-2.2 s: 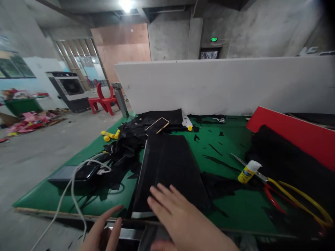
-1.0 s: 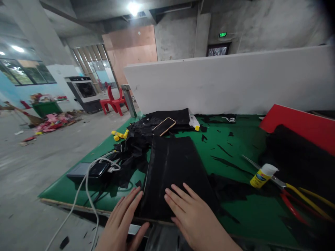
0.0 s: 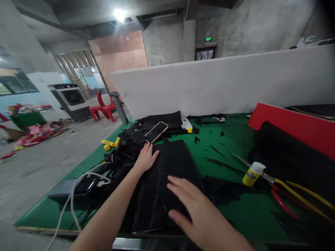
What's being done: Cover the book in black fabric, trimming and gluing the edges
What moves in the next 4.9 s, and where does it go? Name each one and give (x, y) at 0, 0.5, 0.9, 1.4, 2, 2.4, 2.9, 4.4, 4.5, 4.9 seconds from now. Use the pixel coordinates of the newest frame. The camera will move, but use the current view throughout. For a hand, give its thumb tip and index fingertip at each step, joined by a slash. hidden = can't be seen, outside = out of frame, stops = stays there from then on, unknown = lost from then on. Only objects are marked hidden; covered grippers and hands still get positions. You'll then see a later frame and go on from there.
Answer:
book with black fabric cover: (169, 183) (172, 184) (172, 183) (169, 183) (179, 155) hidden hidden (180, 159) stops
right hand: (173, 213)/(167, 187) (186, 165)/(187, 156) (187, 153)/(186, 153) (182, 152)/(180, 154) (195, 140)/(191, 144) unknown

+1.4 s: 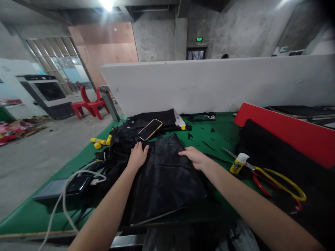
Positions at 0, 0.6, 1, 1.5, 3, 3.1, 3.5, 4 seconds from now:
book with black fabric cover: (165, 177) (174, 151) hidden hidden (176, 154) stops
right hand: (177, 147)/(175, 149) (189, 136)/(185, 139) unknown

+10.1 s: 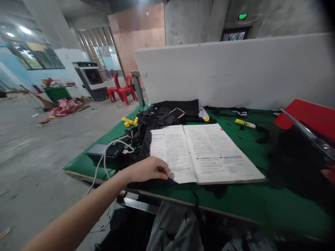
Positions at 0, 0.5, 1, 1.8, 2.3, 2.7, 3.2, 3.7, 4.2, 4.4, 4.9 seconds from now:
scissors with red and yellow handles: hidden hidden hidden (204, 199) (205, 199) (210, 203) (204, 200) (199, 197) (204, 199) (199, 195) (193, 193)

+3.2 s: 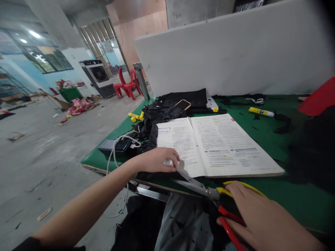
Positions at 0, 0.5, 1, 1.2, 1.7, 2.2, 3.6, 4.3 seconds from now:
scissors with red and yellow handles: (214, 193) (209, 190) (214, 193) (208, 189) (202, 187) hidden (195, 185) (193, 185)
right hand: (226, 209)/(225, 198) (221, 204)/(220, 193) (224, 206)/(228, 197) (220, 202)/(221, 197) (214, 199)/(218, 199) unknown

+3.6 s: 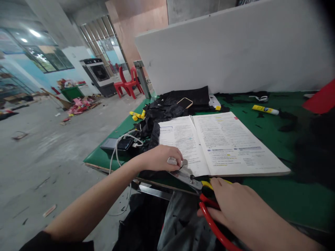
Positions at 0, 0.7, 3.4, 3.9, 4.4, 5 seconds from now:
book with black fabric cover: (202, 144) (201, 144) (201, 145) (201, 145) (201, 146) (207, 150)
scissors with red and yellow handles: (198, 184) (196, 184) hidden hidden (242, 141) (253, 148)
left hand: (178, 168)/(180, 170) (177, 166)/(180, 168) (133, 177)/(133, 178) (130, 183)/(132, 193) (188, 178)/(193, 166) (210, 184)/(211, 161)

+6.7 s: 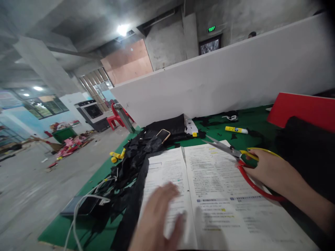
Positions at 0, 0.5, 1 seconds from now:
scissors with red and yellow handles: (238, 154) (258, 139) (264, 139)
left hand: (173, 208)/(175, 190) outside/(265, 219) (284, 243)/(275, 207)
right hand: (239, 163)/(248, 154) (252, 148)/(262, 148) (255, 144)/(263, 147)

